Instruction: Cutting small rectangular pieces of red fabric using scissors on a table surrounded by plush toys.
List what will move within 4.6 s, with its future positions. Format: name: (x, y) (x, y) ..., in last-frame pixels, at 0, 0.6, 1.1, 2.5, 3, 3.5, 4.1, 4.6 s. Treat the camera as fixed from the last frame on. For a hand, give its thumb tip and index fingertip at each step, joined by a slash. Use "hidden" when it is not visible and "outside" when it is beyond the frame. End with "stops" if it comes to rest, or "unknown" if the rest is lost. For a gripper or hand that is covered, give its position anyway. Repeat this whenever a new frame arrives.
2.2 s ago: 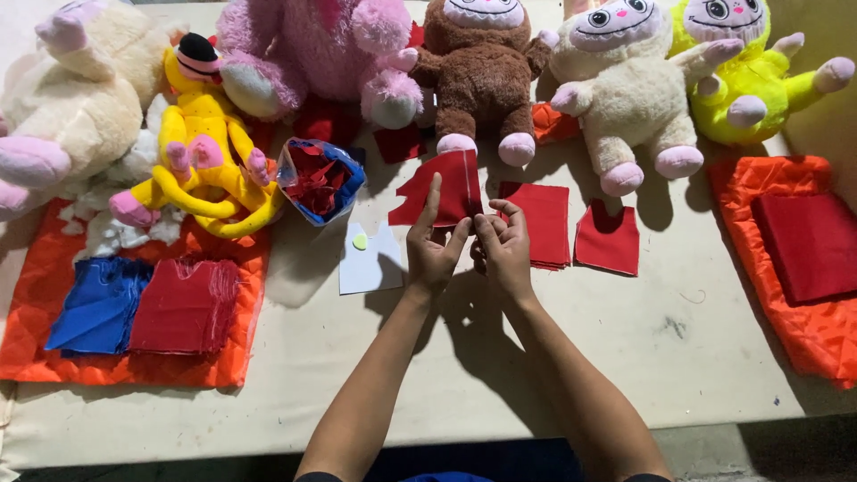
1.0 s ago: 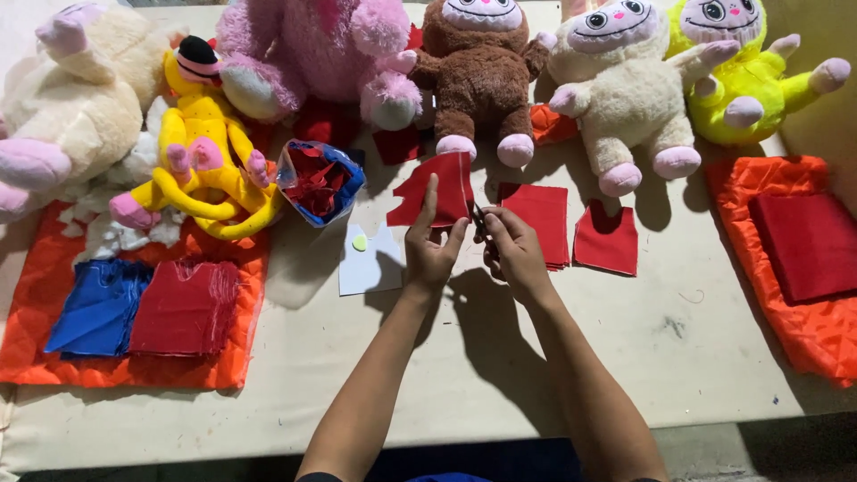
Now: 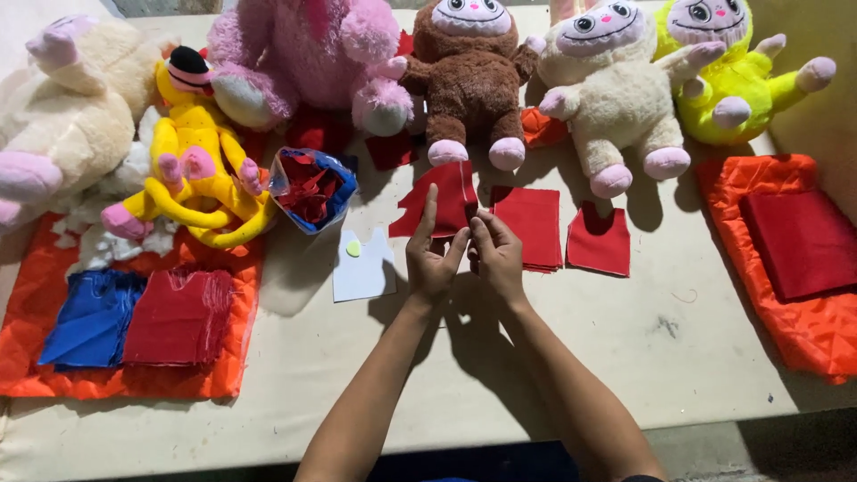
red vest-shaped fabric piece: (434, 202) (437, 204) (443, 207) (446, 209) (449, 211) (456, 217) (458, 222) (417, 208)
black thread snips: (474, 222) (475, 221) (480, 219) (484, 209) (487, 208) (491, 207) (498, 203) (484, 229)
left hand: (466, 232)/(429, 187) (467, 233)/(431, 186) (471, 237)/(435, 189) (478, 241)/(442, 191) (481, 243)/(444, 192) (484, 250)/(449, 198) (489, 254)/(456, 202) (442, 234)/(413, 176)
right hand: (478, 221)/(470, 212) (477, 218)/(469, 210) (482, 213)/(477, 209) (482, 205)/(476, 201) (483, 202)/(478, 196) (489, 201)/(483, 196) (500, 198)/(491, 197) (472, 244)/(491, 239)

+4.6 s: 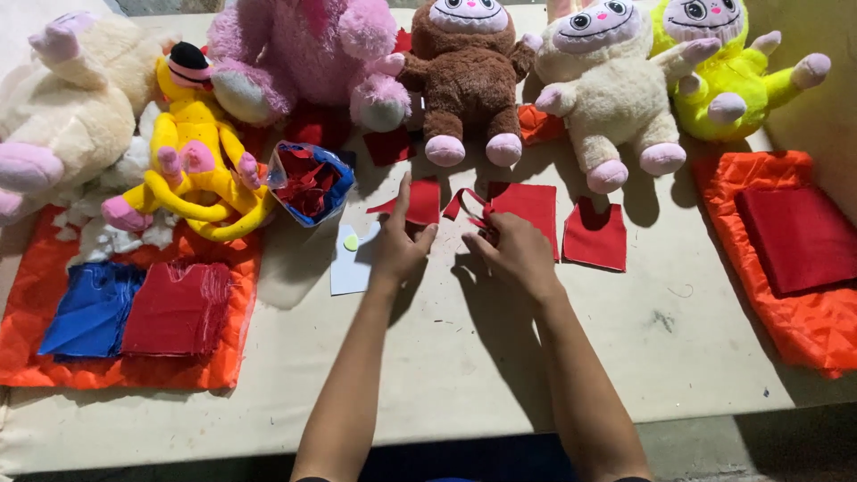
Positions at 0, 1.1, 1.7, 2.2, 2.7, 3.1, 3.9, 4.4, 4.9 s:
red vest-shaped fabric piece: (414, 202) (400, 205) (400, 205) (400, 205) (400, 205) (400, 205) (397, 211) (425, 219) (445, 238)
black thread snips: (481, 224) (471, 217) (451, 229) (496, 217) (472, 221) (470, 217) (465, 211) (462, 207) (491, 216)
thin red fabric offcut: (463, 198) (453, 211) (435, 224) (472, 215) (460, 220) (299, 155) hidden hidden hidden
left hand: (439, 228)/(410, 170) (433, 211)/(444, 209) (424, 218)/(431, 228) (459, 235)/(465, 213) (451, 230)/(459, 224) (314, 178)/(319, 175) (453, 258)/(451, 265) (420, 203)/(407, 199) (444, 223)/(442, 223)
right hand: (469, 238)/(488, 234) (474, 232)/(462, 226) (432, 239)/(433, 219) (466, 215)/(472, 223) (455, 223)/(464, 239) (457, 216)/(449, 225) (412, 200)/(403, 184) (443, 218)/(449, 216) (461, 225)/(465, 219)

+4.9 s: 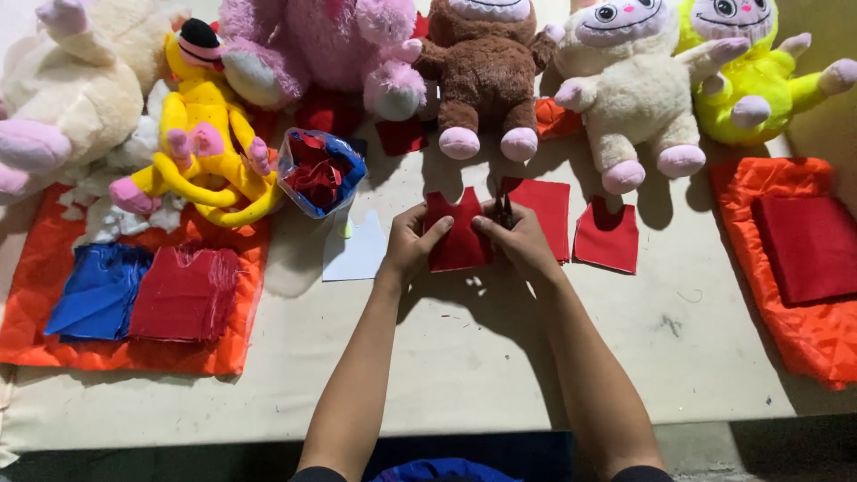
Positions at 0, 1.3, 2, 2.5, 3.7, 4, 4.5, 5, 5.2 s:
red vest-shaped fabric piece: (458, 233) (606, 237) stops
black thread snips: (505, 212) (653, 220) (531, 235) (516, 227) (498, 228) (491, 227) (533, 195) (545, 191) (559, 218)
white vest-shaped paper template: (354, 250) (354, 250) (354, 250) (354, 250) (354, 250) (354, 250) (372, 245) (421, 248) (449, 242)
yellow tailor's chalk: (347, 230) (347, 230) (347, 230) (347, 230) (347, 230) (347, 230) (373, 222) (402, 212) (430, 209)
red fabric rectangle: (540, 216) (540, 216) (540, 216) (533, 213) (455, 224) stops
left hand: (458, 218)/(455, 217) (443, 209)/(449, 211) (448, 210)/(453, 213) (449, 209)/(454, 214) (441, 202)/(441, 205) (429, 202)/(420, 200) (357, 231)/(331, 225) (411, 225)/(403, 199) (437, 215)/(428, 201)
right hand: (474, 220)/(477, 214) (630, 225)/(632, 223) (515, 251)/(523, 222) (509, 234)/(518, 225) (476, 229)/(479, 227) (469, 221)/(486, 209) (534, 219)/(549, 177) (514, 208)/(518, 188) (500, 200)/(501, 187)

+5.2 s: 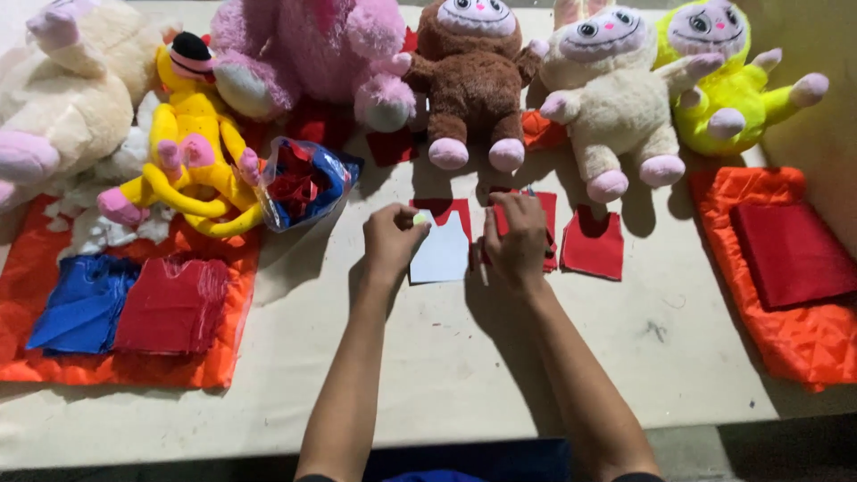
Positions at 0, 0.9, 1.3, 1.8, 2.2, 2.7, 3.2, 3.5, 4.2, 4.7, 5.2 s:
white vest-shaped paper template: (439, 252) (439, 244) (442, 241) (443, 233) stops
yellow tailor's chalk: (420, 220) (503, 191) (496, 194) (487, 196) (486, 199) (490, 197) (489, 198) (486, 200) (484, 199) (480, 200) (477, 206)
left hand: (427, 225)/(418, 212) (461, 251)/(459, 227) (464, 246)/(463, 219) (466, 256)/(467, 229) (467, 253)/(468, 228) (465, 252)/(465, 228) (467, 251)/(465, 227) (466, 241)/(465, 224) stops
right hand: (488, 210)/(489, 198) (512, 191)/(510, 183) (505, 193)/(503, 187) (493, 208)/(488, 187) (494, 206)/(489, 192) (498, 201)/(497, 191) (497, 202)/(495, 192) (490, 202)/(492, 196) (488, 202)/(490, 196) (485, 202)/(487, 197) (480, 207)/(479, 196)

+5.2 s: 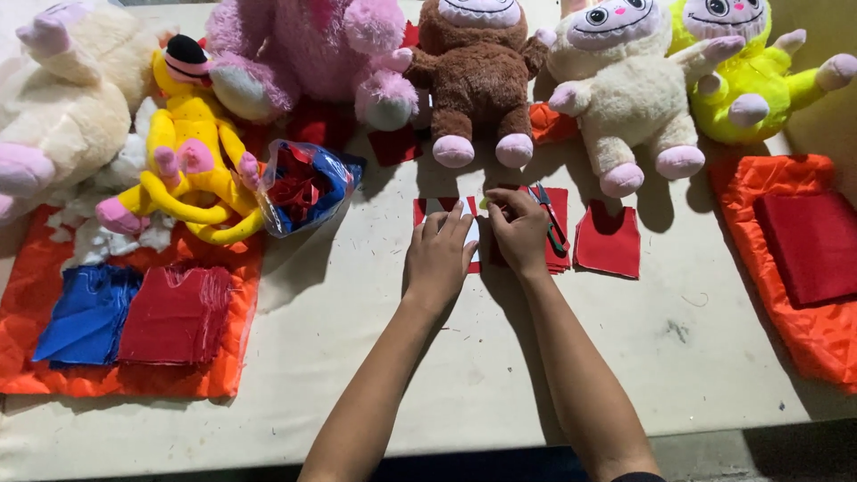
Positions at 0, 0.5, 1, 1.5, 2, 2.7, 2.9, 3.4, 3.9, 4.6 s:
yellow tailor's chalk: (485, 204) (492, 197) (485, 208) (482, 218) (473, 209) (478, 200) (499, 195) (479, 188) (461, 182) hidden
left hand: (474, 243)/(471, 219) (473, 243)/(470, 219) (474, 243)/(470, 217) (474, 242)/(470, 217) (470, 245)/(469, 219) (467, 246)/(469, 222) (472, 242)/(471, 220) (469, 252)/(467, 252) (466, 257)/(467, 252) (468, 262)/(460, 262)
right hand: (488, 204)/(487, 193) (498, 197)/(497, 187) (492, 211)/(489, 202) (486, 220)/(486, 210) (478, 215)/(478, 209) (480, 191)/(481, 184) (501, 198)/(503, 189) (482, 192)/(472, 190) (475, 199)/(467, 198) (470, 184)/(463, 187)

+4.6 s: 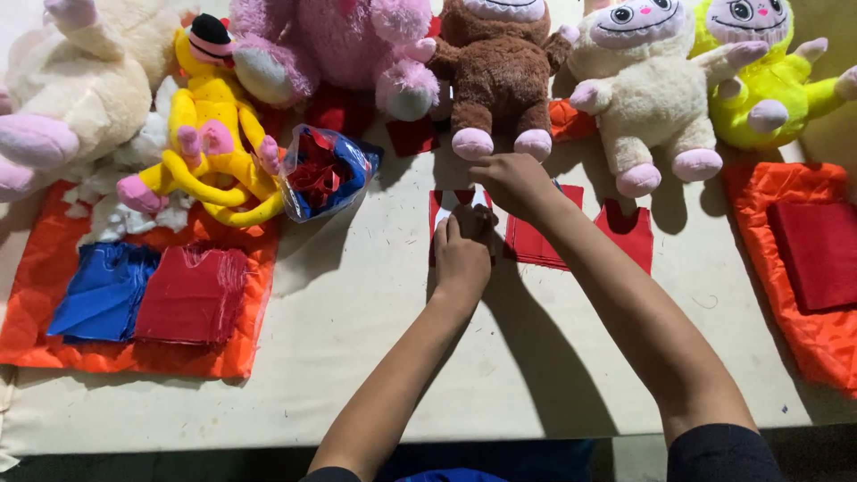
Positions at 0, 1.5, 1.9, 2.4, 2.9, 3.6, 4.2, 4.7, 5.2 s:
yellow tailor's chalk: hidden hidden hidden (472, 187) (472, 183) (473, 177) (500, 205) (526, 231) (497, 256)
left hand: (480, 256)/(472, 256) (474, 253)/(470, 256) (472, 260)/(462, 257) (471, 257)/(464, 250) (464, 261)/(459, 238) (473, 253)/(472, 237) (469, 259)/(458, 234) (480, 241)/(489, 221) (467, 230)/(466, 232)
right hand: (485, 179)/(478, 182) (473, 196)/(475, 198) (469, 202)/(467, 201) (473, 190)/(465, 185) (469, 199)/(472, 199) (473, 180)/(471, 175) (462, 185)/(458, 181) (530, 231)/(529, 225) (506, 261)/(500, 258)

